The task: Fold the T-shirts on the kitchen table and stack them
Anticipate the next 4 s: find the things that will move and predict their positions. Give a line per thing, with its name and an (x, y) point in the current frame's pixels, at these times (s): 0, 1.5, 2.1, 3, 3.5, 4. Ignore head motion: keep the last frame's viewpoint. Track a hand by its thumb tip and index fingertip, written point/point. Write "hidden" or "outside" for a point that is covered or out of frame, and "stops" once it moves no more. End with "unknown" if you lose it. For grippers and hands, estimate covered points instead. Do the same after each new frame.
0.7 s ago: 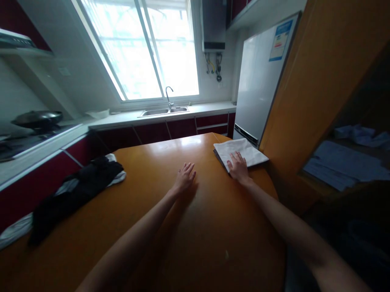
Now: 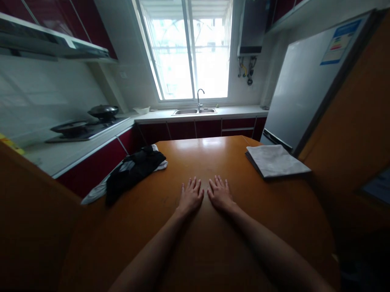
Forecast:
black Nike T-shirt: (135, 166) (135, 166) (140, 167) (168, 180) (176, 184) (190, 174)
left hand: (202, 189)/(201, 180) (137, 182)/(130, 175) (149, 175)/(150, 170) (192, 179)/(193, 175) (177, 191)/(174, 194) (175, 178)/(176, 175)

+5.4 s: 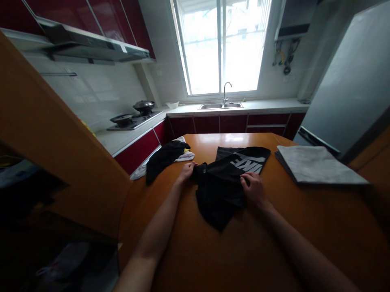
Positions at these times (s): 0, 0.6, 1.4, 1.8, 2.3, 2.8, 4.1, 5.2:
black Nike T-shirt: (227, 178) (234, 183) (252, 183) (253, 188) (253, 205) (245, 209) (236, 210) (236, 202)
left hand: (198, 161)/(199, 165) (206, 180)/(207, 178) (219, 223)/(234, 219) (214, 192)/(218, 182) (201, 212)/(206, 205) (181, 210)/(181, 199) (214, 153)/(209, 149) (171, 193)/(172, 196)
right hand: (242, 178)/(240, 177) (254, 200)/(248, 199) (328, 206)/(312, 197) (279, 230)/(270, 221) (318, 228)/(320, 242) (302, 254)/(292, 242) (255, 154)/(257, 150) (253, 206)/(248, 196)

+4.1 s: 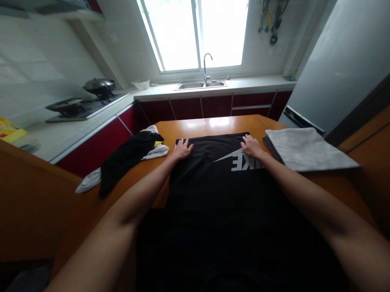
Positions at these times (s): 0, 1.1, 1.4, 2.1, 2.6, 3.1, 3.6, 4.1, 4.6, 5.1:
black Nike T-shirt: (222, 207) (219, 214) stops
left hand: (193, 145)/(188, 139) (127, 214)/(131, 217) (107, 241)/(122, 231) (172, 219)/(176, 200) (186, 201)/(178, 186) (187, 205)/(180, 187) (193, 210)/(190, 191) (192, 213)/(192, 193) stops
right hand: (241, 143)/(243, 138) (241, 210)/(234, 197) (258, 219)/(249, 204) (308, 224)/(302, 207) (249, 204)/(241, 192) (242, 200)/(245, 184) (245, 171)/(238, 171) (259, 133)/(246, 132) (257, 131)/(249, 127) (195, 146)/(185, 153)

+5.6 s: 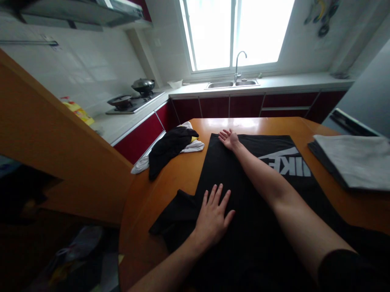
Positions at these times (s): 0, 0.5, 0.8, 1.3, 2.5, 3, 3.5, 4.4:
black Nike T-shirt: (256, 207) (256, 207) (256, 207) (256, 207) (256, 207) (256, 207) (256, 207) (267, 214)
right hand: (228, 131)/(221, 129) (281, 173)/(264, 175) (353, 182)/(335, 173) (339, 239)/(320, 220) (317, 286)/(306, 257) (324, 284)/(311, 268) (290, 266)/(277, 257) (223, 210)/(215, 212)

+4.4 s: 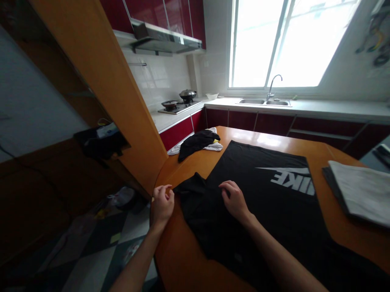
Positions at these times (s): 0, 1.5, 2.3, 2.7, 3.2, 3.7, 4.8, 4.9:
left hand: (171, 190)/(171, 186) (206, 206)/(211, 198) (207, 195)/(212, 191) (211, 187)/(215, 183) (202, 200)/(208, 194) (206, 210)/(211, 194) (212, 185)/(215, 174) (208, 180)/(211, 171)
right hand: (224, 190)/(218, 189) (226, 189)/(223, 177) (226, 196)/(218, 186) (224, 193)/(220, 189) (226, 193)/(221, 184) (227, 194)/(222, 191) (219, 198)/(219, 187) (219, 199)/(219, 187)

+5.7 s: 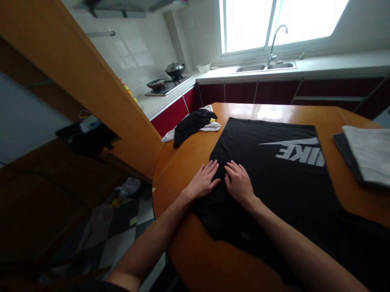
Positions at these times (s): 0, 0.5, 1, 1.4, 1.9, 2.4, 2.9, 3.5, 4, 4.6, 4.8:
black Nike T-shirt: (268, 185) (268, 185) (268, 185) (268, 185) (268, 185) (268, 185) (268, 185) (268, 185) (268, 185) (253, 178) (254, 177)
left hand: (221, 181)/(222, 166) (212, 170)/(213, 161) (208, 165)/(208, 155) (216, 176)/(216, 162) (209, 169)/(211, 158) (215, 178)/(216, 164) (217, 187)/(217, 171) (216, 192)/(219, 177) (212, 186)/(216, 172) (288, 220)/(303, 209) (315, 238)/(330, 232)
right hand: (228, 174)/(222, 167) (223, 178)/(219, 170) (220, 178)/(218, 169) (220, 179)/(218, 170) (226, 178)/(220, 169) (226, 179)/(220, 170) (227, 179)/(220, 170) (227, 178)/(220, 169) (260, 174)/(253, 167) outside outside

